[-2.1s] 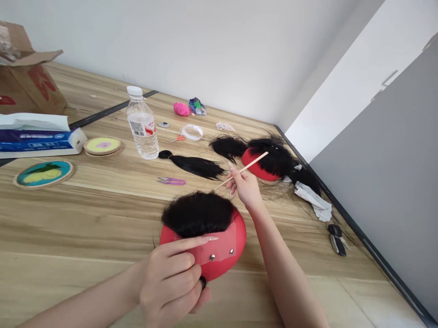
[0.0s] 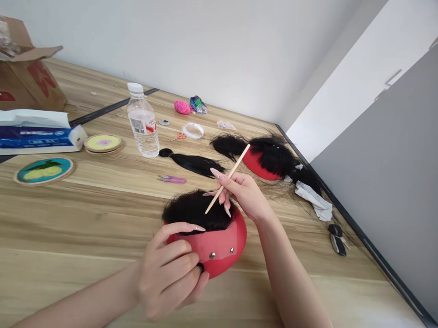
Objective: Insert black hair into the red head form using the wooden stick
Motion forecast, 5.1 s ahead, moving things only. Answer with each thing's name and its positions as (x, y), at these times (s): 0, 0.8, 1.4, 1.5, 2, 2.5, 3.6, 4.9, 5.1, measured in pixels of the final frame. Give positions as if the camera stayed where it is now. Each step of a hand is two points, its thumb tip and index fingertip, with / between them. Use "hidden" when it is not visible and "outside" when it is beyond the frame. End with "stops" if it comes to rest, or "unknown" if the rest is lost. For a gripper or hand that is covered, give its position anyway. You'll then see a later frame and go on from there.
wooden stick: (227, 179) (272, 162) (219, 222) (220, 217) (225, 198) (215, 236) (228, 245) (240, 230) (238, 228)
small lock of black hair: (201, 267) (189, 245) (159, 256) (155, 257) (157, 239) (159, 227) hidden (136, 193) (141, 211)
left hand: (200, 265)/(196, 276) (183, 237)/(184, 256) (163, 200)/(169, 220) (164, 198)/(170, 218) (169, 186)/(172, 202) (170, 177)/(171, 194) (186, 210)/(192, 222) (147, 176)/(154, 188) (168, 207)/(174, 219)
right hand: (216, 174)/(218, 192) (243, 160)/(249, 174) (188, 229)/(203, 218) (190, 213)/(205, 214) (203, 188)/(215, 195) (186, 232)/(193, 206) (207, 222)/(202, 206) (225, 201)/(223, 192) (224, 200)/(221, 193)

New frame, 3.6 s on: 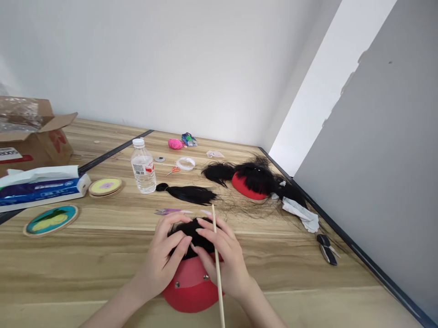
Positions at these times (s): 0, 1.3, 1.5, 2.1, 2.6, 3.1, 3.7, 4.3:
wooden stick: (218, 262) (230, 249) (228, 248) (226, 249) (221, 255) (226, 253) (259, 259) (259, 266)
small lock of black hair: hidden (143, 228) (147, 243) (165, 306) (160, 290) (166, 296) (160, 295) (155, 285)
left hand: (183, 238)/(189, 248) (151, 213)/(157, 222) (168, 236)/(173, 246) (190, 257)/(198, 267) (181, 227)/(182, 243) (173, 247)/(183, 257) (183, 237)/(189, 251) (182, 221)/(177, 240)
right hand: (200, 246)/(195, 232) (215, 226)/(213, 217) (214, 225)/(211, 218) (214, 225)/(208, 225) (192, 269)/(200, 226) (206, 236)/(205, 229) (239, 232)/(224, 232) (213, 249)/(204, 271)

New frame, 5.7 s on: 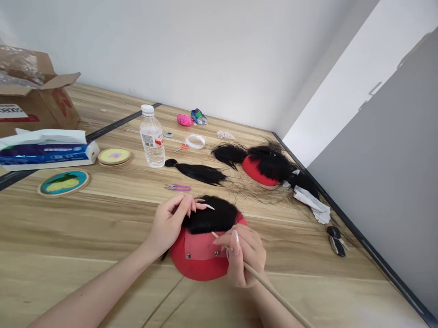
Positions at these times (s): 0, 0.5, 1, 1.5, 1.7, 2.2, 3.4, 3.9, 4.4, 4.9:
wooden stick: (255, 273) (253, 279) (250, 279) (248, 280) (244, 281) (234, 283) (230, 285) (228, 285) stops
right hand: (231, 244)/(210, 245) (233, 245)/(215, 250) (233, 247)/(217, 253) (232, 248)/(215, 251) (231, 250)/(213, 253) (224, 255)/(209, 253) (218, 257)/(208, 253) (217, 261)/(207, 253) (211, 252)/(206, 253) (212, 250)/(207, 254)

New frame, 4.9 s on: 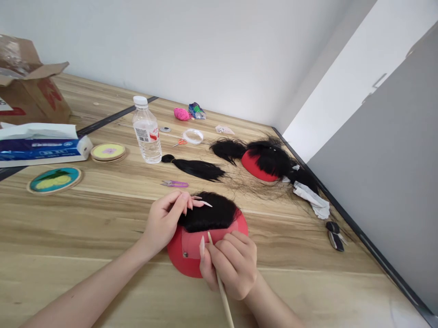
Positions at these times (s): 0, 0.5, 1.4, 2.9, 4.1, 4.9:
wooden stick: (221, 285) (228, 286) (254, 277) (263, 216) (258, 213) (258, 212)
small lock of black hair: hidden hidden hidden (192, 258) hidden (209, 258)
left hand: (188, 195)/(183, 215) (189, 195)/(183, 215) (189, 195)/(183, 214) (202, 271)/(184, 267) (206, 234)/(200, 247) (210, 256)/(204, 268)
right hand: (208, 249)/(203, 253) (212, 244)/(208, 255) (224, 231)/(214, 247) (247, 212)/(228, 227) (251, 206)/(232, 223) (251, 206)/(234, 223)

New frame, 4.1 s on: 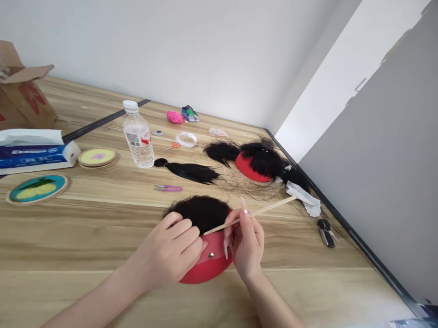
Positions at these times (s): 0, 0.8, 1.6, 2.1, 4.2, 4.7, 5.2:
small lock of black hair: hidden (203, 263) (205, 265) (206, 269) (207, 283) (207, 286) (209, 290)
left hand: (200, 239)/(194, 252) (203, 262)/(198, 274) (202, 263)/(200, 279) (205, 266)/(199, 286) (210, 277)/(196, 288) (212, 287)/(195, 295) (210, 291)/(191, 302)
right hand: (243, 209)/(225, 226) (243, 208)/(227, 226) (238, 208)/(225, 227) (238, 205)/(224, 224) (241, 201)/(227, 223) (242, 209)/(227, 230) (242, 214)/(225, 238)

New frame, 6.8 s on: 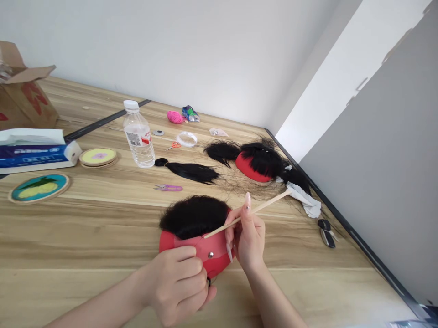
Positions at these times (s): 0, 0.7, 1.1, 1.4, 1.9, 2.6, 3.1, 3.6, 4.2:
wooden stick: (247, 215) (247, 212) (242, 206) (241, 202) (245, 201) (254, 201) (250, 233) (210, 224) (233, 173)
small lock of black hair: (208, 282) (208, 283) (205, 277) (202, 270) (204, 272) (173, 269) (155, 237) (167, 203) (189, 159)
right hand: (246, 203)/(226, 228) (245, 201)/(227, 222) (240, 196)/(226, 214) (231, 198)/(225, 209) (231, 196)/(224, 206) (231, 193)/(234, 211) (239, 227)/(221, 240) (192, 227)/(195, 207) (224, 166)/(212, 147)

